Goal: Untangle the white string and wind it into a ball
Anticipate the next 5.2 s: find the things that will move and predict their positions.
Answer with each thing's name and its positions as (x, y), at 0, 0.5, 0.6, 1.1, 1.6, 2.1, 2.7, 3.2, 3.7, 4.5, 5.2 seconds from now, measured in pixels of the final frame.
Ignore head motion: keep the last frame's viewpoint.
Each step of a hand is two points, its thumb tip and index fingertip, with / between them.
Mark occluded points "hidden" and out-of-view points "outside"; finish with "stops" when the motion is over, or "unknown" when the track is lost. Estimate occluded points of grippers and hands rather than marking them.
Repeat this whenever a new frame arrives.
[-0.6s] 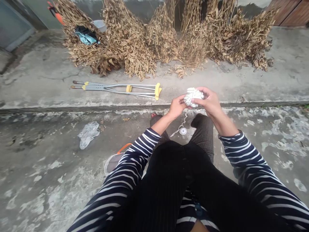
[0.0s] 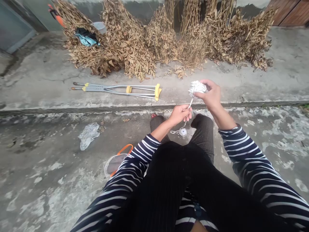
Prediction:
ball of white string: (197, 88) (192, 106) (191, 112) (194, 101) (186, 116) (196, 102) (199, 89) (195, 109) (208, 81) (194, 106) (188, 115)
left hand: (190, 111)/(191, 112) (184, 106)/(181, 110) (182, 97)/(180, 101) (189, 112)/(187, 117) (184, 108)/(183, 112) (195, 103)/(193, 105) (191, 103)/(190, 108) (187, 100)/(185, 103) (195, 108)/(193, 112) (190, 106)/(188, 112) (185, 104)/(182, 109)
right hand: (192, 93)/(197, 84) (193, 111)/(190, 103) (191, 116)/(189, 108) (191, 104)/(196, 96) (187, 120)/(187, 112) (196, 108)/(199, 96) (198, 93)/(199, 83) (198, 111)/(193, 103) (203, 89)/(212, 80) (197, 109)/(194, 100) (191, 118)/(189, 110)

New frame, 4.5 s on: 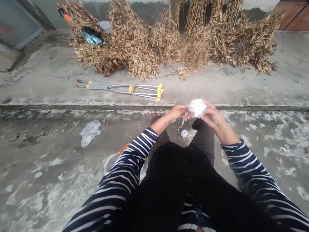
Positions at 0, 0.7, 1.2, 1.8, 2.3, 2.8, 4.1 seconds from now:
ball of white string: (197, 108) (190, 117) (201, 106) (201, 102) (193, 126) (195, 123) (190, 136)
left hand: (193, 108)/(190, 113) (187, 106)/(185, 111) (192, 110)/(192, 113) (193, 122)/(191, 126) (190, 120)/(188, 123) (193, 129)/(190, 134) (185, 133)/(183, 136)
right hand: (200, 111)/(197, 102) (193, 120)/(191, 112) (203, 108)/(199, 104) (199, 108)/(203, 100) (195, 130)/(193, 122) (196, 127)/(197, 121) (194, 140)/(186, 135)

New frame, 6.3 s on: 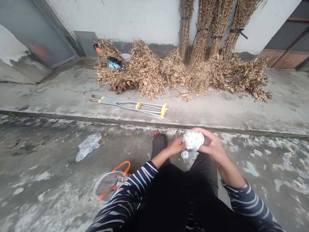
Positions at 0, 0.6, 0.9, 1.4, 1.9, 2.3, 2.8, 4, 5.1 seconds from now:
ball of white string: (194, 140) (196, 138) (200, 131) (193, 155) (191, 157) (194, 144) (194, 146) (191, 153) (193, 144)
left hand: (188, 145)/(191, 140) (193, 144)/(193, 147) (192, 152)/(188, 156) (187, 148)/(186, 149) (183, 146)/(183, 148) (189, 146)/(187, 152) (188, 151)/(185, 155) (189, 139)/(188, 144) (188, 134)/(186, 139)
right hand: (194, 148)/(191, 133) (197, 143)/(195, 131) (199, 137)/(201, 128) (198, 157)/(189, 151) (198, 160)/(188, 153) (197, 148)/(193, 135) (195, 151)/(193, 141) unknown

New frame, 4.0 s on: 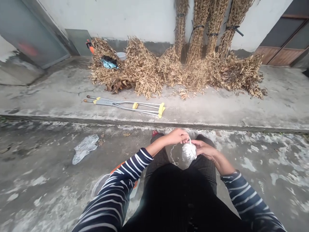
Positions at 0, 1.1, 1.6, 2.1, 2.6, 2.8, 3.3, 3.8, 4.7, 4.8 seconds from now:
ball of white string: (189, 151) (191, 142) (199, 118) (188, 129) (201, 114) (198, 117) (192, 139) (195, 135) (190, 145) (192, 142)
left hand: (187, 137)/(186, 142) (186, 133)/(184, 138) (192, 141)/(188, 145) (185, 118)/(184, 122) (193, 139)/(189, 143) (191, 136)/(188, 141) (190, 129)/(187, 133) (192, 137)/(191, 138) (184, 134)/(182, 137) (186, 134)/(183, 137)

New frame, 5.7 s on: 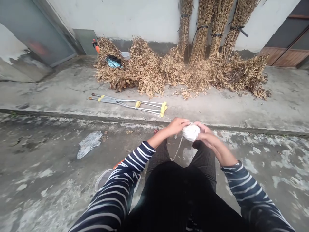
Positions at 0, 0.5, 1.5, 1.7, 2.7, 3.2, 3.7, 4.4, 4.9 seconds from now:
ball of white string: (191, 133) (200, 105) (199, 118) (209, 106) (209, 113) (205, 114) (200, 121) (194, 122) (190, 129)
left hand: (190, 123)/(189, 127) (192, 122)/(188, 126) (191, 117)/(191, 120) (187, 131)/(186, 135) unknown
right hand: (195, 137)/(193, 126) (197, 111)/(202, 102) (204, 122)/(198, 108) (213, 109)/(209, 97) (207, 115)/(207, 107) (207, 118)/(205, 107) (202, 125)/(199, 116) (198, 126)/(192, 116) (193, 133)/(190, 120)

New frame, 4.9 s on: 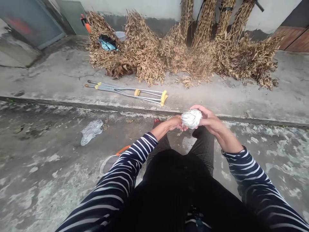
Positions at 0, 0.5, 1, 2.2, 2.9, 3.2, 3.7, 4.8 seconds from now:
ball of white string: (192, 119) (194, 110) (198, 110) (194, 115) (201, 108) (190, 123) (203, 103) (199, 89)
left hand: (189, 121)/(188, 123) (195, 114)/(195, 107) (189, 122)/(187, 127) (190, 108)/(187, 112) (192, 123)/(190, 127) (188, 114)/(184, 119) (194, 113)/(190, 118) (195, 102)/(195, 93)
right hand: (194, 123)/(191, 110) (194, 117)/(196, 103) (196, 115)/(201, 106) (196, 117)/(196, 108) unknown

